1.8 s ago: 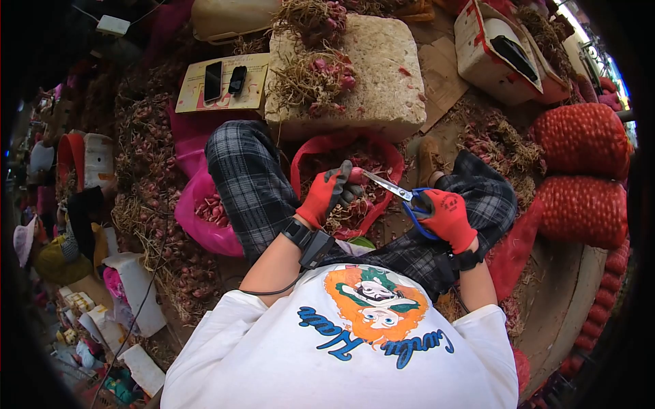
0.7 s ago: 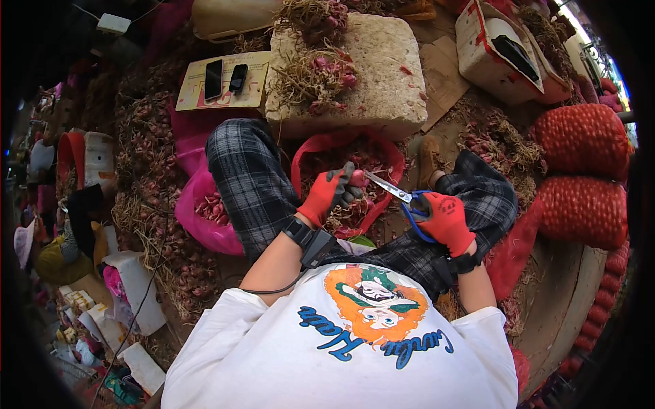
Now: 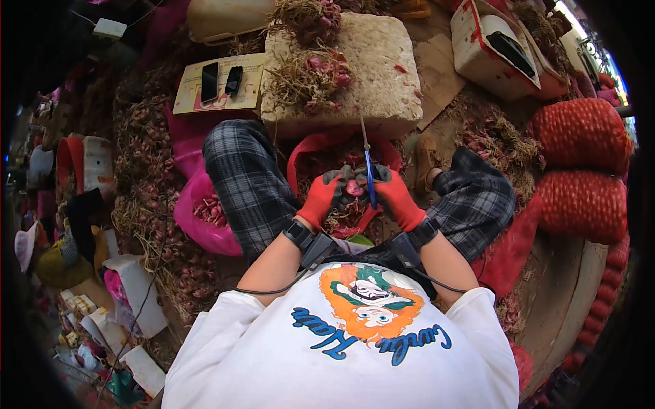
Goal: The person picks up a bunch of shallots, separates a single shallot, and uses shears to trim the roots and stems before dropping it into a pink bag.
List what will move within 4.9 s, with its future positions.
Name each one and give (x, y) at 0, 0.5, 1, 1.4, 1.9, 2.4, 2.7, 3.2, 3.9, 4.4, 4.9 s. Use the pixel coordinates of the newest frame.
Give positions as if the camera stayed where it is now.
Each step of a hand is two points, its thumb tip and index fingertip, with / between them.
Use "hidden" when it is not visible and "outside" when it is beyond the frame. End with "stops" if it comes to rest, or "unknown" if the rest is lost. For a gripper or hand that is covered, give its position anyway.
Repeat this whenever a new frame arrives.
blue-handled scissors: (367, 155) (384, 149) (374, 152) (380, 193) (380, 196) (379, 187) (378, 193) (375, 194) (376, 181) (389, 186) (380, 163)
single pink shallot: (354, 187) (354, 177) (352, 178) (334, 165) (335, 166) (339, 169) (334, 165) (336, 164) (336, 167) (341, 171) (345, 172)
left hand: (342, 173)/(351, 178) (342, 164)/(357, 178) (339, 165)/(352, 174) (323, 154)/(337, 157) (322, 155)/(333, 156) (325, 156)/(337, 163) (322, 154)/(330, 160) (329, 156)/(333, 158) (322, 155)/(339, 158) (330, 156)/(345, 162) (334, 159)/(345, 166)
right hand: (366, 181)/(360, 176) (369, 176)/(367, 165) (373, 176)/(365, 173) (390, 215)/(395, 198) (388, 217)/(396, 202) (385, 207)/(392, 194) (387, 214)/(395, 199) (382, 215)/(389, 201) (385, 200)/(390, 182) (397, 204)/(402, 188) (382, 189)/(382, 169)

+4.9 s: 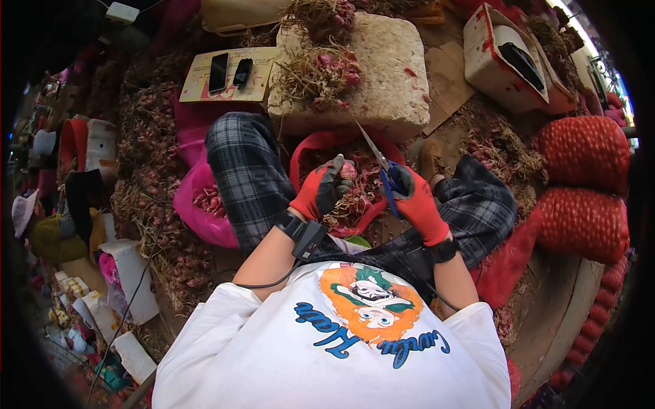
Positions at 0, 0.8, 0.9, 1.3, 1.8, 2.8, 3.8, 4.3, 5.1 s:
blue-handled scissors: (384, 165) (383, 155) (381, 156) (392, 149) (390, 146) (365, 155) (365, 154) (374, 153) (372, 157)
single pink shallot: (348, 172) (356, 177) (356, 177) (355, 177) (353, 176) (354, 191) (352, 184) (359, 177) (355, 173)
left hand: (338, 157)/(349, 165) (347, 168)/(356, 172) (344, 168)/(357, 171) (355, 175)/(361, 164) (347, 165)/(367, 166) (352, 174)/(368, 181) (358, 189)/(362, 169) (360, 190)/(364, 172) (346, 173)/(354, 164)
right hand: (384, 191)/(386, 171) (376, 178)/(377, 167) (370, 181)/(373, 171) (377, 173)/(379, 166) (378, 167)/(383, 158) (360, 180)/(365, 166) (358, 179)/(365, 163) (365, 177)/(369, 166) (364, 176)/(369, 164)

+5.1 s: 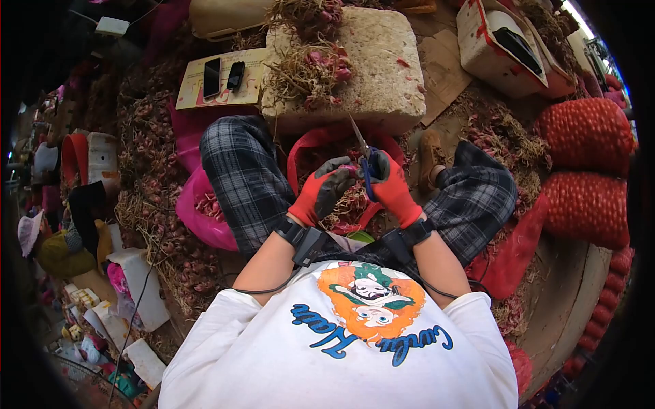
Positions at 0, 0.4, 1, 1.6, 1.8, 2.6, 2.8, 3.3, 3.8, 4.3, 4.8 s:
blue-handled scissors: (365, 151) (384, 143) (378, 147) (366, 162) (359, 180) (377, 168) (384, 149) (369, 155) (368, 154) (362, 155) (367, 150)
single pink shallot: (350, 169) (353, 170) (356, 173) (331, 151) (321, 145) (346, 164) (355, 168) (357, 177) (354, 176) (351, 180) (352, 181)
left hand: (340, 170)/(349, 160) (344, 164)/(352, 156) (348, 171)/(354, 157) (320, 149)/(323, 141) (316, 148)/(312, 135) (342, 164)/(342, 150) (348, 166)/(353, 155) (348, 171)/(355, 162) (343, 168)/(355, 163) (353, 187)/(359, 173) (358, 186)/(362, 174)
right hand: (359, 171)/(363, 159) (372, 171)/(370, 161) (367, 170)/(369, 161) (364, 182)/(370, 175) (361, 195)/(367, 191) (378, 184)/(385, 181) (378, 179)/(382, 162) (365, 179)/(366, 167) (360, 174)/(363, 164) (360, 179)/(365, 164) (361, 177)/(358, 169)

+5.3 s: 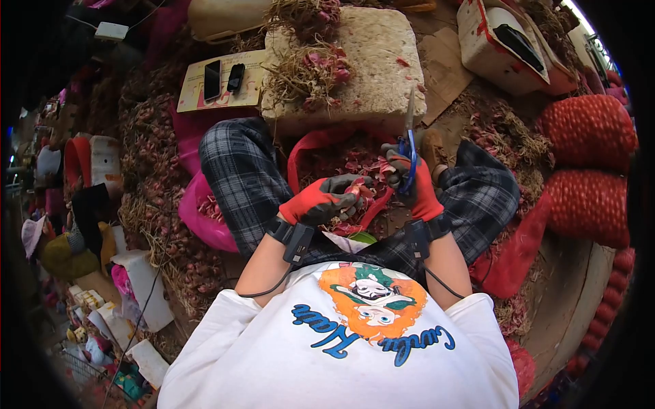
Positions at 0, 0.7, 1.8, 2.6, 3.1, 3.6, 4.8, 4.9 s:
blue-handled scissors: (409, 132) (390, 143) (376, 149) (354, 167) (409, 138) (378, 185) (394, 190) (399, 192)
single pink shallot: (354, 188) (353, 181) (356, 185) (358, 187) (360, 188) (332, 163) (340, 179) (340, 184)
left hand: (355, 196)/(363, 180) (354, 195)/(359, 165) (349, 187)/(364, 179) (354, 200)/(362, 196) (359, 205)/(367, 183) (343, 174)/(334, 146) (336, 170)/(355, 168) (338, 178)/(358, 176)
right hand: (396, 158)/(388, 149) (379, 169)/(376, 159) (366, 180)/(366, 165) (358, 190)/(361, 177) (393, 159)/(384, 157) (378, 203)/(392, 192) (403, 208)/(411, 191) (410, 207)/(414, 191)

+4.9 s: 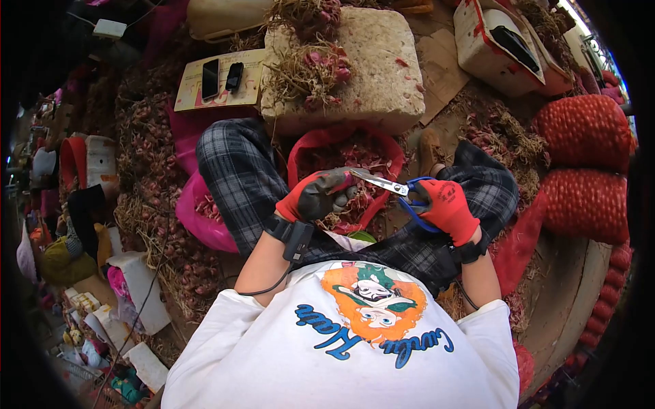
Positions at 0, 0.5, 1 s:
left hand: (342, 175)/(361, 174) (333, 161)/(358, 159) (340, 166)/(363, 170)

